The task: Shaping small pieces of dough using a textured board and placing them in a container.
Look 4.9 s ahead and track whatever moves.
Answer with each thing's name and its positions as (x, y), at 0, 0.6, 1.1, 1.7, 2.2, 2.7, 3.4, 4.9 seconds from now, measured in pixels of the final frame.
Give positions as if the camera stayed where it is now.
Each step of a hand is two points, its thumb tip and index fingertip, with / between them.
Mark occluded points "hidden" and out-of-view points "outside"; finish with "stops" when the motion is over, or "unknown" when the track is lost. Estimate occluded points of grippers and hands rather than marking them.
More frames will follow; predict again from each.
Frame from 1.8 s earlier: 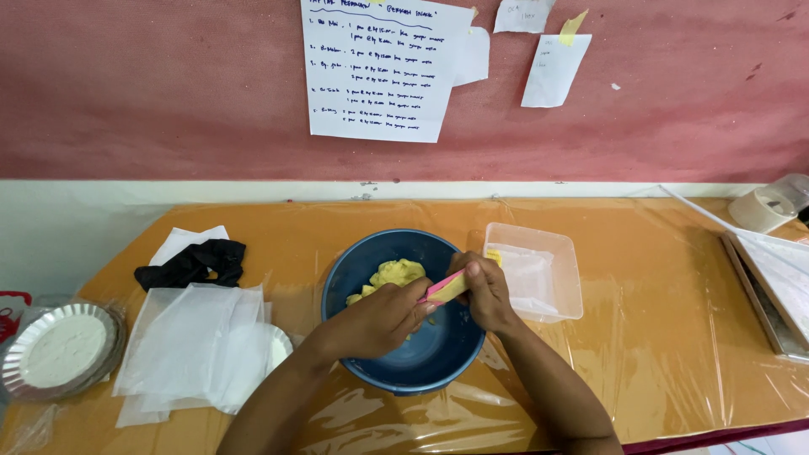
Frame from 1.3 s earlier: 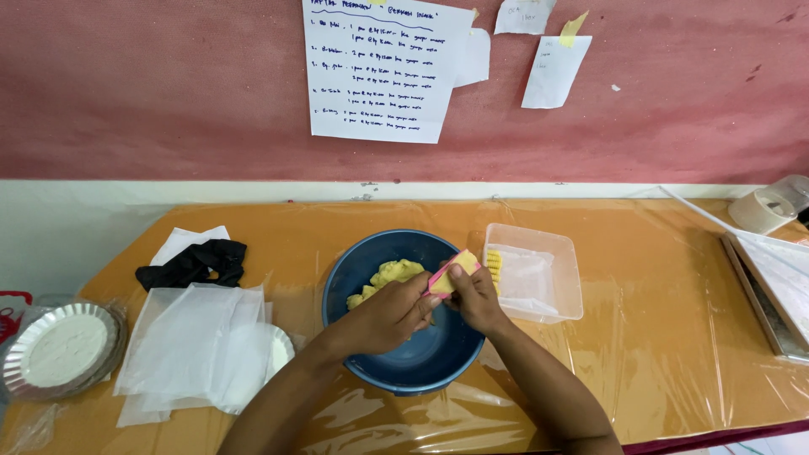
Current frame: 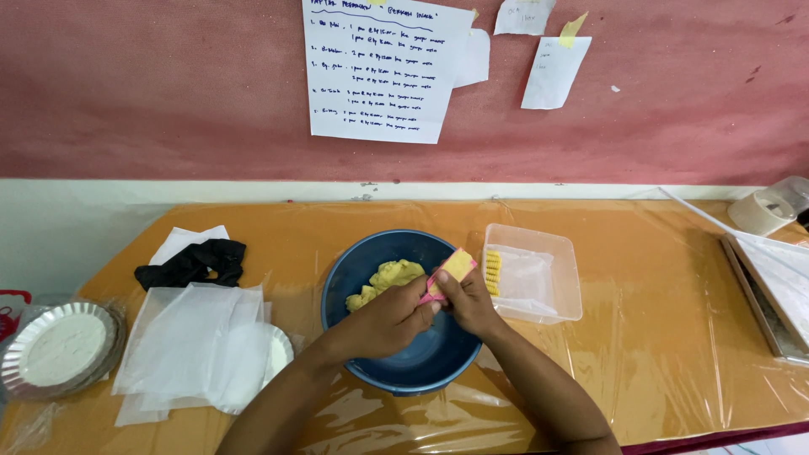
pink ridged shaping board: (450, 274) (452, 273) (449, 271) (442, 260) (440, 254) (443, 255) (449, 254) (404, 256)
small yellow dough piece: (456, 267) (457, 267) (453, 266) (446, 255) (441, 251) (445, 251) (450, 250) (402, 255)
left hand: (438, 295)/(435, 311) (434, 296)/(434, 312) (435, 294)/(435, 307) (424, 296)/(442, 286) (430, 285)/(449, 275) (426, 281)/(433, 280) (431, 282)/(435, 286) (423, 264)/(415, 231)
right hand: (442, 267)/(440, 295) (435, 271)/(441, 292) (434, 277)/(436, 294) (445, 271)/(434, 272) (438, 266)/(431, 265) (446, 261)/(437, 259) (440, 278)/(437, 256) (422, 278)/(410, 297)

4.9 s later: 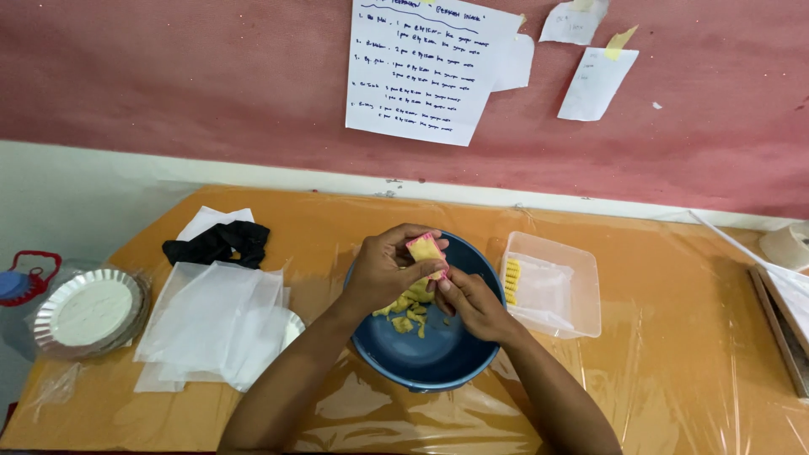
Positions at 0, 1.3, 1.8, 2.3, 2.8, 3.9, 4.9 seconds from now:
left hand: (447, 265)/(442, 232) (438, 259)/(436, 236) (430, 244)/(430, 235) (421, 236)/(424, 235) (426, 237)/(428, 225) (416, 240)/(422, 239) (417, 236)/(418, 231)
right hand: (444, 279)/(430, 297) (445, 276)/(436, 295) (444, 277)/(436, 297) (444, 277)/(436, 299) (447, 273)/(437, 293) (456, 275)/(445, 291) (452, 266)/(444, 283)

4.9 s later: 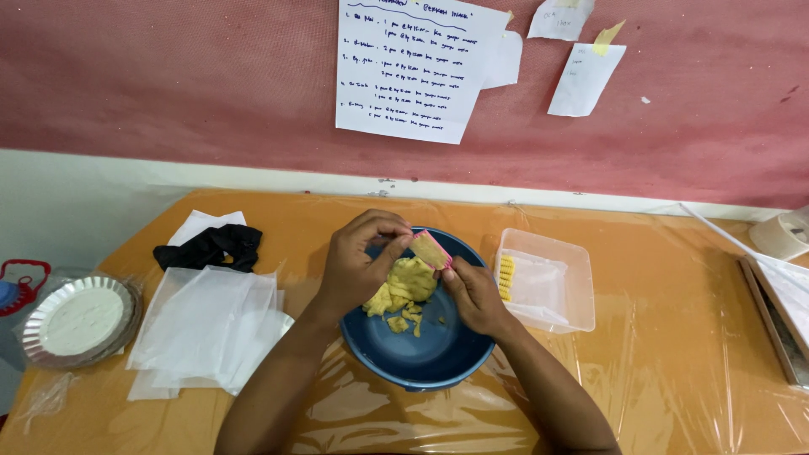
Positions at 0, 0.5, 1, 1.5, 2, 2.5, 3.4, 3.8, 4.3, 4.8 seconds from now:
pink ridged shaping board: (432, 252) (443, 252) (466, 231) (429, 249) (429, 246) (426, 245) (420, 247) (433, 235) (424, 246) (421, 249)
small yellow dough piece: (429, 250) (442, 251) (465, 229) (428, 245) (428, 243) (424, 241) (417, 243) (432, 232) (421, 240) (418, 244)
left hand: (409, 236)/(410, 231) (417, 244)/(416, 239) (423, 257)/(432, 230) (431, 252)/(434, 236) (439, 260)/(438, 249) (441, 258)/(436, 264) (438, 255)/(434, 265) (455, 277)/(405, 195) (445, 263)/(388, 188) (444, 269)/(393, 189)
right hand: (446, 266)/(438, 282) (458, 269)/(441, 278) (476, 254)/(454, 262) (445, 272)/(431, 285) (446, 270)/(434, 285) (445, 270)/(427, 282) (438, 273)/(424, 286) (449, 265)/(435, 278) (442, 280)/(426, 283) (441, 286)/(420, 282)

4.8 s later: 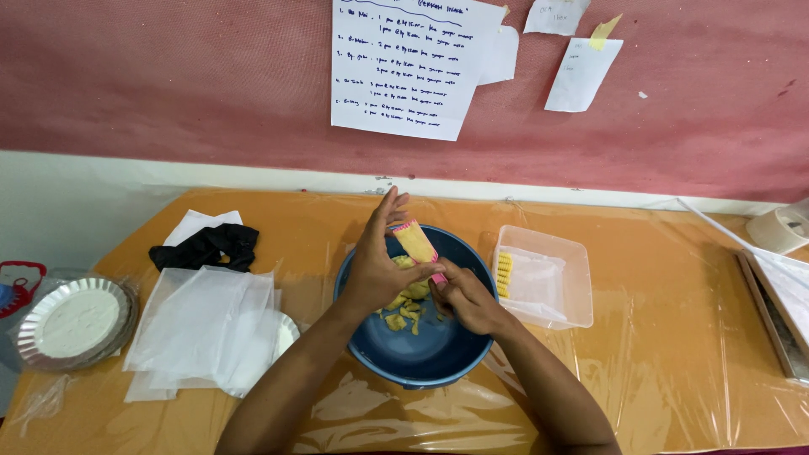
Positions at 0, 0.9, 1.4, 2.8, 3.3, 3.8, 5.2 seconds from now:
pink ridged shaping board: (418, 248) (415, 250) (412, 253) (439, 233) (422, 249) (433, 286) (427, 273)
small yellow dough piece: (416, 243) (411, 245) (403, 241) (437, 213) (434, 242) (447, 285) (516, 260)
left hand: (442, 268)/(390, 188) (438, 266)/(393, 186) (424, 246)/(379, 180) (429, 243)/(425, 228) (410, 265)/(412, 263) (418, 296)/(418, 288) (409, 288)/(409, 278)
right hand: (439, 284)/(418, 281) (439, 284)/(414, 282) (437, 285)/(421, 290) (442, 277)/(427, 267) (451, 289)/(462, 272) (432, 309)/(434, 256) (515, 267)/(512, 255)

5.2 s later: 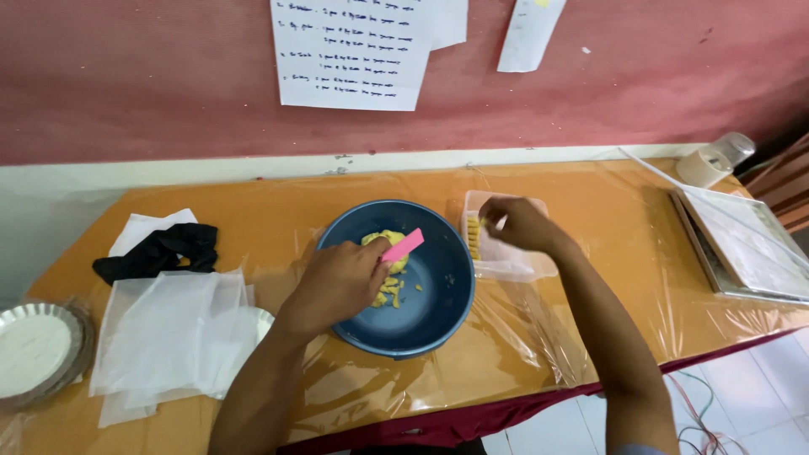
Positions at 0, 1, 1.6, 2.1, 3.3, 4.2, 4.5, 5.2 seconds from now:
pink ridged shaping board: (402, 246) (405, 247) (402, 245) (402, 246) (385, 203) (374, 195) stops
small yellow dough piece: (483, 222) (476, 261) (474, 261) hidden hidden hidden hidden hidden
large yellow dough lump: (388, 253) (388, 253) (388, 253) (388, 253) (388, 253) (373, 258) stops
left hand: (387, 264)/(385, 254) (390, 261)/(386, 258) (389, 257)/(385, 255) (389, 259)/(385, 257) (390, 229)/(381, 216) (376, 219)/(371, 211) (380, 224)/(373, 213) (380, 225)/(373, 212)
right hand: (483, 230)/(479, 219) (481, 266)/(475, 255) (478, 271)/(474, 268) (477, 274)/(470, 269) (417, 280)/(403, 273) (386, 279)/(372, 270) (380, 282)/(371, 271) (372, 274)/(381, 274)

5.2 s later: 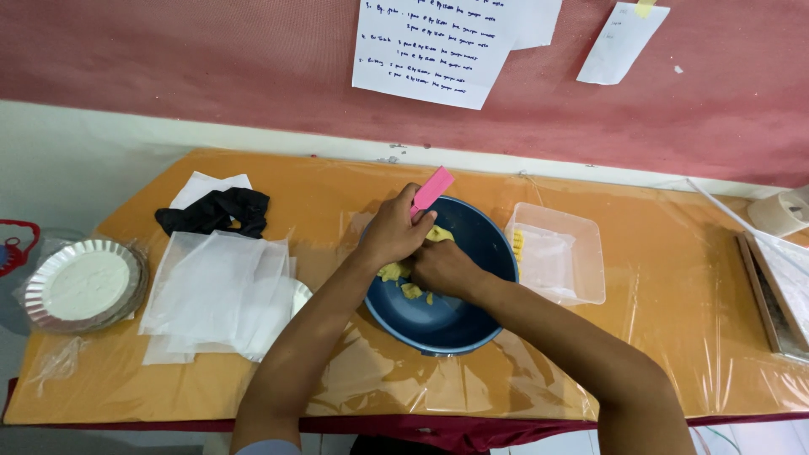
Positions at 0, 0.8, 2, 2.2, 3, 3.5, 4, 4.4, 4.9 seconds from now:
large yellow dough lump: (420, 249) (419, 250) (434, 238) (431, 241) (429, 246) (425, 250) (411, 260) (412, 265) (429, 251)
right hand: (410, 265)/(419, 267) (421, 279)/(414, 268) (440, 259)/(437, 217) (438, 265)/(433, 222) (422, 279)/(404, 263) (420, 281)/(409, 268) (430, 244)/(410, 231) (425, 264)/(412, 247) (412, 307)/(405, 297)

